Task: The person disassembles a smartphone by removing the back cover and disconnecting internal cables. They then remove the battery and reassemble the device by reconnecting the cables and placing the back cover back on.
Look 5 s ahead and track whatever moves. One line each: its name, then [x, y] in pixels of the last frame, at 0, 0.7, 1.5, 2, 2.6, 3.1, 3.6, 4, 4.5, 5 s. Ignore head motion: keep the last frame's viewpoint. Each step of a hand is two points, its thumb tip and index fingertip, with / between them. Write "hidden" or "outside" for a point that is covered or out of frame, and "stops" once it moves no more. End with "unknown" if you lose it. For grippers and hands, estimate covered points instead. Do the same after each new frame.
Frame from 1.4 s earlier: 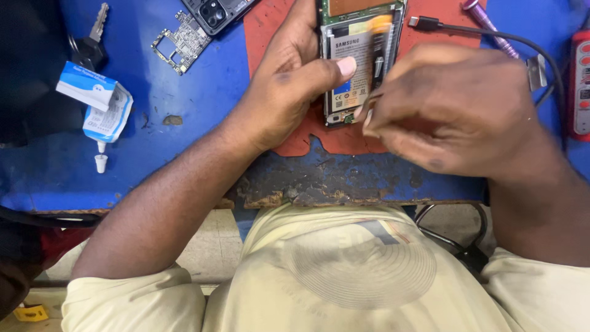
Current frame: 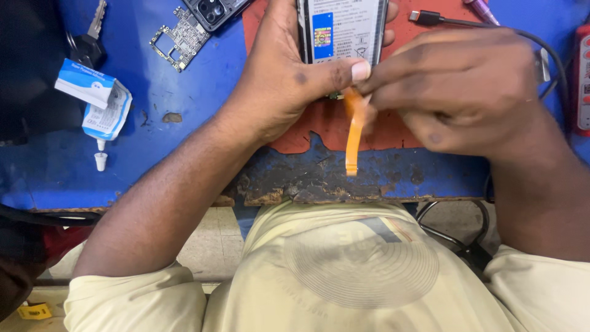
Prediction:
opened smartphone chassis: [341, 28] [365, 38] [305, 28] [310, 35] [316, 40] [315, 40] [316, 41] [328, 49] [360, 61] [338, 91]
Samsung phone battery: [343, 26] [362, 60] [308, 23] [317, 30] [321, 36] [322, 36] [322, 42] [329, 48] [341, 72] [317, 91]
metal razor blade: [542, 65] [542, 65] [542, 65] [542, 65] [542, 65] [542, 65] [515, 88] [507, 95] [557, 58] [452, 56]
black USB cable: [535, 39] [535, 39] [535, 39] [532, 62] [515, 86] [500, 109] stops
small green charging board with orange flex cable: [360, 100] [397, 134] [346, 79] [355, 89] [355, 81] [353, 79] [353, 82] [352, 96] [318, 129] [311, 125]
left hand: [364, 65]/outside [381, 107]/outside [338, 53]/outside [344, 59]/outside [343, 58]/outside [339, 58]/outside [345, 70]/[314, 1] [339, 85]/[327, 17] [328, 109]/[341, 32] [322, 117]/[317, 46]
right hand: [407, 89]/[378, 90] [453, 59]/[444, 45] [517, 51]/[516, 42] [518, 56]/[519, 53] [516, 69]/[526, 67] [497, 92]/[525, 56] [501, 95]/[530, 55] [499, 101]/[521, 65] [529, 93]/[532, 68] [434, 73]/[428, 57]

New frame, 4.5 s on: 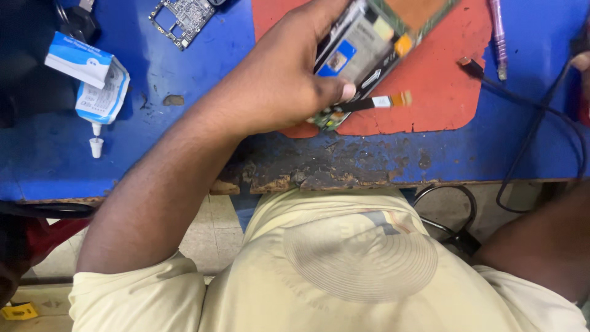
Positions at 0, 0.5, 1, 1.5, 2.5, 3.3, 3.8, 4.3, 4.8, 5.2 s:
opened smartphone chassis: [378, 44] [358, 75] [354, 90] [354, 95] [368, 95] [363, 87] [375, 83] [355, 97] stops
Samsung phone battery: [360, 55] [335, 74] [338, 77] [341, 79] [356, 86] [351, 79] [377, 90] [400, 28] [404, 11] outside
metal razor blade: [581, 46] [484, 47] [356, 48] [352, 53] [350, 58] [374, 37] hidden hidden hidden hidden
small green charging board with orange flex cable: [332, 115] [325, 110] [317, 105] [310, 105] stops
left hand: [344, 94]/[361, 12] [340, 102]/[339, 25] [309, 119]/[320, 31] [316, 128]/[313, 17] [315, 131]/[313, 27] [343, 114]/[327, 57] [351, 92]/[368, 72] [352, 30]/outside [349, 39]/outside [359, 29]/outside
right hand: [538, 84]/[544, 59] [454, 59]/[450, 42] [388, 50]/[381, 45] [378, 57]/[368, 53] [370, 53]/[362, 52] [409, 33]/[396, 30] [468, 50]/[464, 40] [418, 42]/[424, 24] [429, 11]/[440, 1] [419, 28]/[440, 1]

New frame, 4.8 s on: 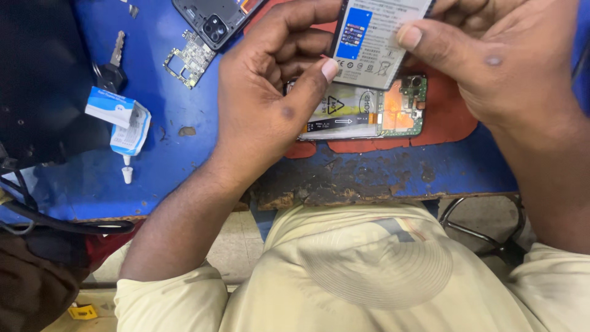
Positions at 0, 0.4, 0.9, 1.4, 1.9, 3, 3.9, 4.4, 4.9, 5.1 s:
Samsung phone battery: [380, 32] [376, 20] [354, 15] [332, 16] [348, 23] [367, 40] [343, 83] [381, 63] [387, 100] [399, 120]
left hand: [332, 62]/[336, 9] [340, 52]/[320, 9] [331, 54]/outside [309, 46]/[321, 1] [307, 31]/outside [320, 66]/[319, 38] [341, 82]/[317, 18] [323, 74]/[321, 46] [291, 107]/[323, 95] [325, 120]/[351, 123]
right hand: [411, 27]/[423, 16] [397, 47]/[418, 18] [365, 82]/[361, 68] [366, 79]/[386, 32] [412, 41]/outside [401, 59]/[392, 41] [418, 68]/[336, 90] [467, 47]/[357, 76] [490, 90]/[382, 114] [495, 100]/[393, 132]

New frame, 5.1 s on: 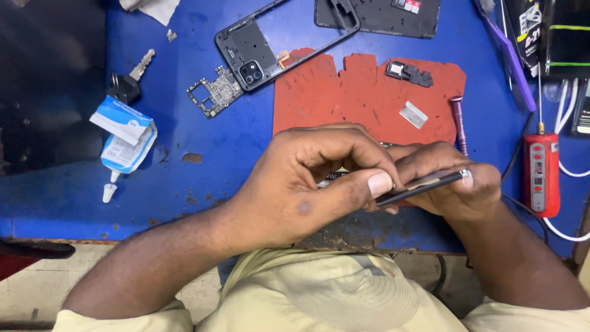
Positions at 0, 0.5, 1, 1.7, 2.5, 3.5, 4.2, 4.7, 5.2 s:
Samsung phone battery: [422, 187] [431, 189] hidden hidden hidden [388, 148] [506, 124] stops
small green charging board with orange flex cable: [319, 181] [319, 181] [319, 181] [319, 181] [319, 181] hidden hidden hidden [291, 209]
left hand: [377, 180]/[388, 184] [382, 188]/[393, 190] [356, 295]/[370, 277] [348, 262]/[360, 248] [354, 234]/[365, 218] [351, 130]/[345, 132] [344, 179]/[359, 123] [337, 212]/[363, 153] [336, 178]/[350, 156]
right hand: [471, 181]/[393, 191] [479, 186]/[404, 192] [467, 308]/[442, 316] [405, 278]/[409, 271] [452, 265]/[431, 265] [439, 138]/[361, 149] [543, 136]/[471, 88] [552, 136]/[508, 96] unknown

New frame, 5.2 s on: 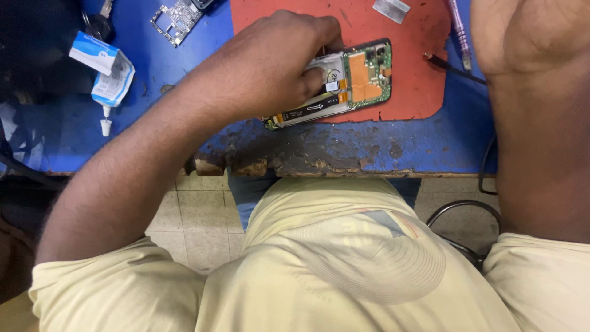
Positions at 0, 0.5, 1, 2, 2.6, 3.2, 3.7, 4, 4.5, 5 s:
opened smartphone chassis: [327, 85] outside outside outside outside outside outside outside outside outside
Samsung phone battery: outside outside outside outside outside outside outside [315, 5] outside outside
small green charging board with orange flex cable: [278, 119] [324, 60] [337, 35] [334, 39] outside outside [383, 5] [376, 14] [364, 29] [355, 37]
left hand: [317, 75]/[331, 48] outside outside [287, 2]/outside [314, 34]/outside [312, 41]/outside [317, 45]/outside [314, 16]/outside outside outside

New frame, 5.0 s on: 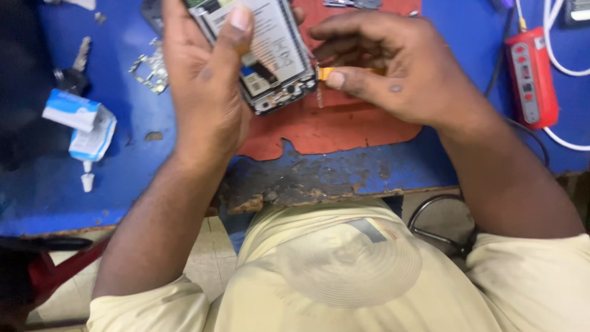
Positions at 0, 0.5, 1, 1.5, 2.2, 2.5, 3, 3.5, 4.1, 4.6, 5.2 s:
opened smartphone chassis: [254, 37] [272, 43] [265, 49] [275, 51] [274, 55] [282, 56] [282, 53] [290, 54] [286, 56] [298, 59] [276, 59]
Samsung phone battery: [260, 44] [276, 52] [270, 59] [283, 72] [284, 78] [292, 79] [294, 78] [302, 79] [299, 78] [309, 82] [281, 74]
small green charging board with orange flex cable: [327, 76] [341, 77] [352, 76] [358, 84] [356, 57] [357, 72] [358, 43] [342, 84] [355, 55] [342, 87] [348, 61]
left hand: [244, 11]/outside [269, 27]/outside [261, 29]/[249, 0] [265, 20]/[268, 7] [266, 28]/[257, 12] [285, 37]/[271, 14] [285, 38]/[262, 4] [293, 44]/[267, 8] [289, 42]/[265, 10] [300, 50]/[281, 34] [258, 21]/[258, 19]
right hand: [331, 77]/[316, 31] [336, 79]/[333, 70] [367, 54]/[360, 61] [368, 64]/[361, 69] [367, 50]/[358, 33] [352, 56]/[341, 29] [340, 63]/[327, 27] [343, 59]/[342, 30] [335, 69]/[330, 40] [342, 63]/[343, 36] [372, 42]/[375, 36]

